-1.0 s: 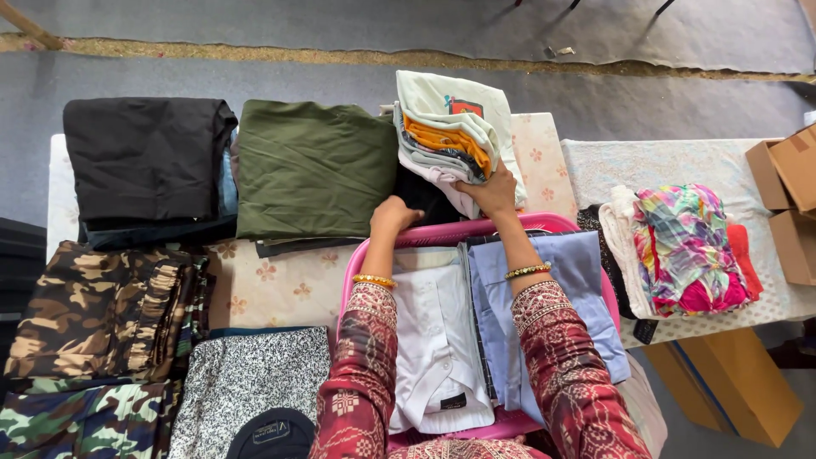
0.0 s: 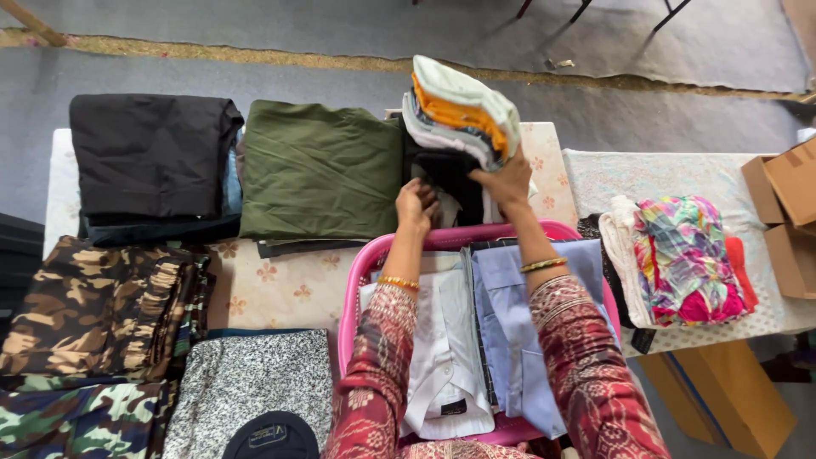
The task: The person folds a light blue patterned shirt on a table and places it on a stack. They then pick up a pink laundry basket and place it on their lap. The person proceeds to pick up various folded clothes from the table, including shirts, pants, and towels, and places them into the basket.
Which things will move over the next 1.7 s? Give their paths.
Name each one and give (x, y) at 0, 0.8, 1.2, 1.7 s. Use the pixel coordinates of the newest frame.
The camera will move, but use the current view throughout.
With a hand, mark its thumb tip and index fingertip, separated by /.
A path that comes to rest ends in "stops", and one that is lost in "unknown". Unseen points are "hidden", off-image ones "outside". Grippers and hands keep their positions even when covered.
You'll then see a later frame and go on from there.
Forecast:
stack of folded T-shirts with pale green top: (460, 128) (558, 98) outside (754, 284)
left hand: (415, 183)/(417, 176) (511, 136)/(539, 127) (768, 222)/(803, 221) (675, 184)/(673, 180)
right hand: (470, 173)/(505, 138) (621, 209)/(685, 146) outside (740, 335)/(746, 304)

